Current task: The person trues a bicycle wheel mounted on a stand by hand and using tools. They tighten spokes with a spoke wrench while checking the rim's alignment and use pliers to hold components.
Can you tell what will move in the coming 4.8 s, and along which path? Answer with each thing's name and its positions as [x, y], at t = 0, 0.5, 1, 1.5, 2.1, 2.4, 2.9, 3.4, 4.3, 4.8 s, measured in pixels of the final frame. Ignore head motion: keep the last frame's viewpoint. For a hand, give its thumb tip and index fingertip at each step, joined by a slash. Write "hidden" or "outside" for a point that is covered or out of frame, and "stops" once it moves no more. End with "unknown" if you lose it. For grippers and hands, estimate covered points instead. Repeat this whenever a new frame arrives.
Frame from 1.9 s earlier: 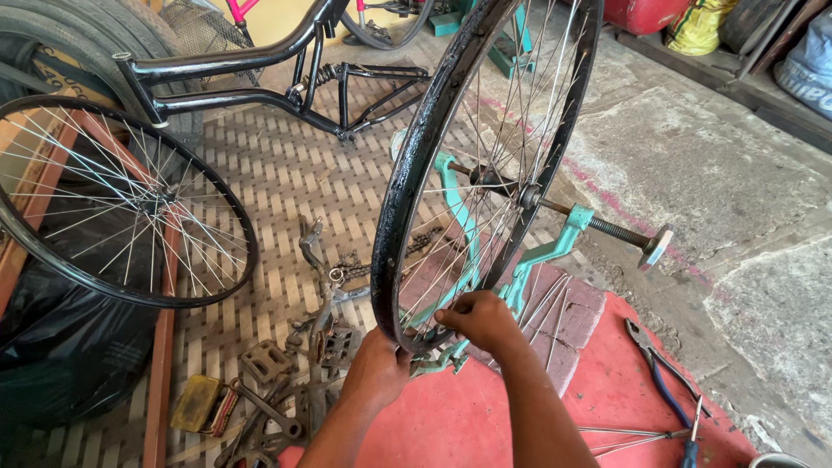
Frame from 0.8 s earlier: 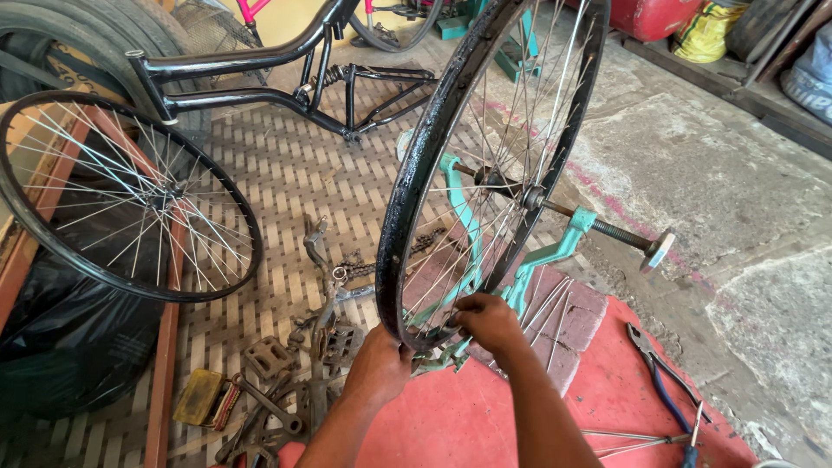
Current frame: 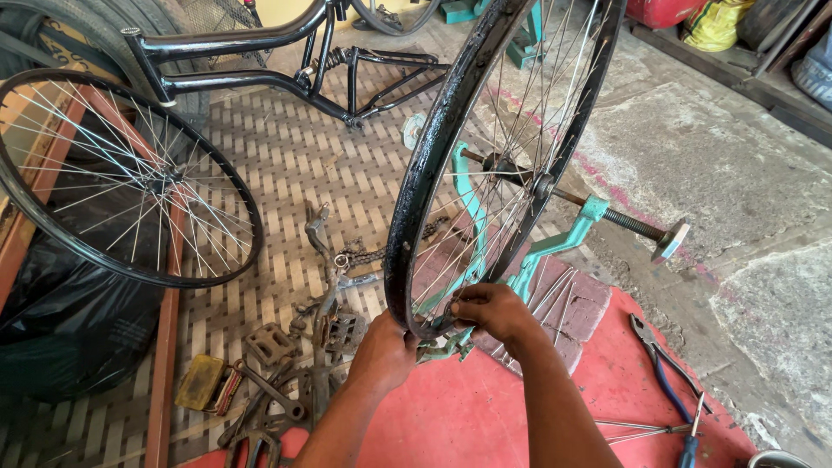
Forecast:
small round metal spoke wrench: [449, 312] [444, 310] [445, 306] [460, 297] [450, 312] [451, 303] [454, 301] [453, 304] [440, 311] [438, 311]
right hand: [455, 308]/[455, 301] [442, 307]/[466, 304] [454, 310]/[444, 298] [464, 294]/[466, 287] [448, 314]/[460, 305] [453, 312]/[458, 302] [463, 311]/[455, 293] [463, 309]/[458, 297] [438, 302]/[463, 310] [439, 310]/[450, 307]

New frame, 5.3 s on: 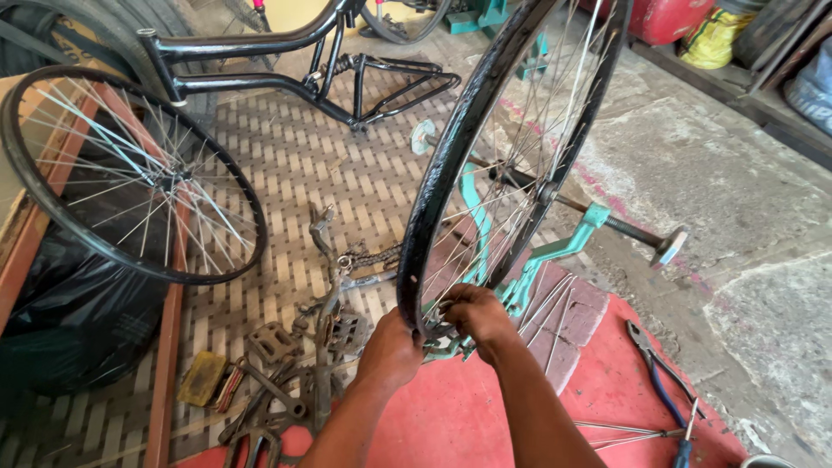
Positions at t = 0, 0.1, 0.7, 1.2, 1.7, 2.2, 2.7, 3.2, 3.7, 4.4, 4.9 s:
small round metal spoke wrench: [442, 309] [443, 310] [446, 317] [442, 314] [441, 310] [436, 313] [434, 313] [442, 313] [461, 302] [447, 311] [446, 310]
right hand: [446, 315]/[440, 300] [446, 318]/[442, 306] [450, 312]/[449, 312] [451, 302]/[444, 298] [448, 305]/[437, 297] [441, 302]/[438, 300] [437, 307]/[439, 308] [445, 306]/[448, 314] [474, 308]/[467, 293] [453, 312]/[446, 296] [448, 312]/[439, 295]

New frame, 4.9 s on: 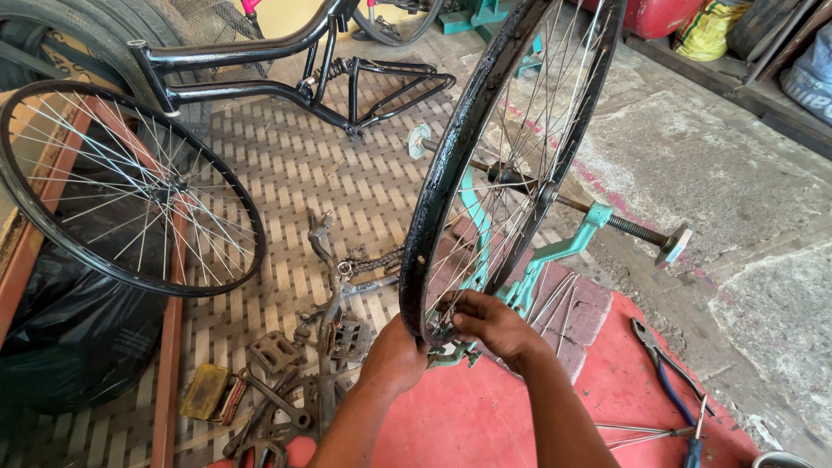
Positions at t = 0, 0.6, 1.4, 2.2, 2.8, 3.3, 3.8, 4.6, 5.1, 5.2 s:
small round metal spoke wrench: [449, 316] [446, 318] [481, 309] [451, 324] [452, 316] stops
right hand: [451, 318]/[442, 301] [446, 316]/[453, 307] [490, 305]/[487, 297] [451, 322]/[464, 314] [457, 321]/[451, 310] [438, 304]/[478, 314] [460, 319]/[447, 308] [446, 310]/[475, 333] [437, 308]/[478, 318] [441, 312]/[472, 329]

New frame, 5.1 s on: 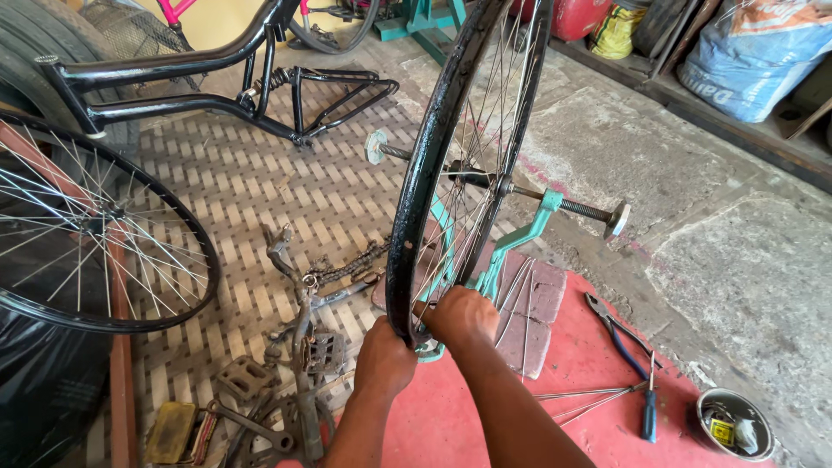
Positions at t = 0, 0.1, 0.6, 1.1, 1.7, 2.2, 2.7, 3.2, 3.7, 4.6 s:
small round metal spoke wrench: [421, 313] [422, 314] [434, 315] [443, 309] [426, 317] [423, 318] [420, 320] [421, 314] [410, 317] [421, 321]
right hand: [413, 307]/[454, 310] [417, 310]/[449, 322] [432, 316]/[442, 322] [448, 309]/[444, 301] [434, 313]/[426, 307] [424, 309]/[421, 305] [424, 316]/[423, 317] [424, 318]/[413, 308] [410, 312]/[439, 316] [424, 314]/[442, 318]

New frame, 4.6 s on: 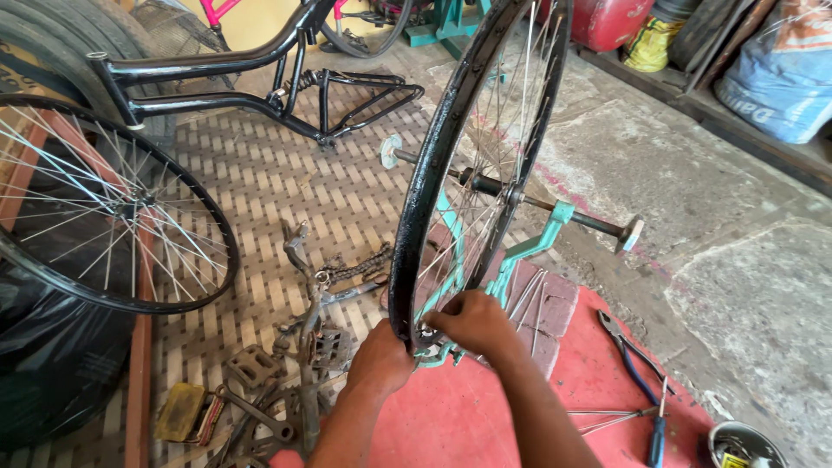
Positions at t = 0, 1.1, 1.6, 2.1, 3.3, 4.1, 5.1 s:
black spoked bicycle wheel: [480, 178] [493, 190] [520, 203] [507, 216] [518, 205] [512, 210] [516, 202]
small round metal spoke wrench: [426, 325] [520, 275] [567, 274] [566, 294] [559, 346] [554, 346] [551, 346]
left hand: [410, 348]/[405, 344] [454, 372]/[452, 362] [467, 261]/[467, 276] [489, 310]/[480, 299] [463, 350]/[480, 336] [490, 325]/[482, 315] [484, 328]/[479, 311]
right hand: [430, 318]/[448, 324] [520, 281]/[518, 266] [569, 282]/[574, 264] [561, 303]/[563, 283] [557, 356]/[557, 338] [549, 355]/[552, 339] [548, 356]/[548, 341]

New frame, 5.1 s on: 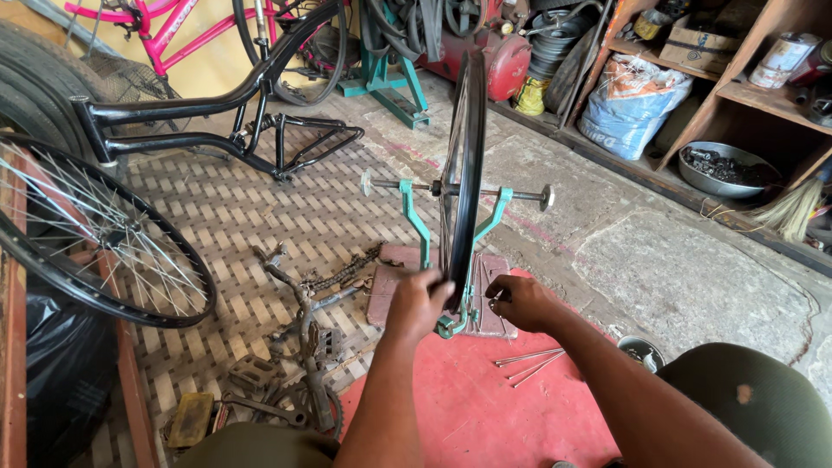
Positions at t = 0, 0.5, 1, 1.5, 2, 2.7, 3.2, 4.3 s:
left hand: [451, 285]/[443, 276] [436, 275]/[435, 280] [448, 299]/[444, 296] [436, 299]/[444, 286] [455, 268]/[446, 263] [434, 255]/[428, 271] [458, 255]/[446, 271] [443, 303]/[439, 296]

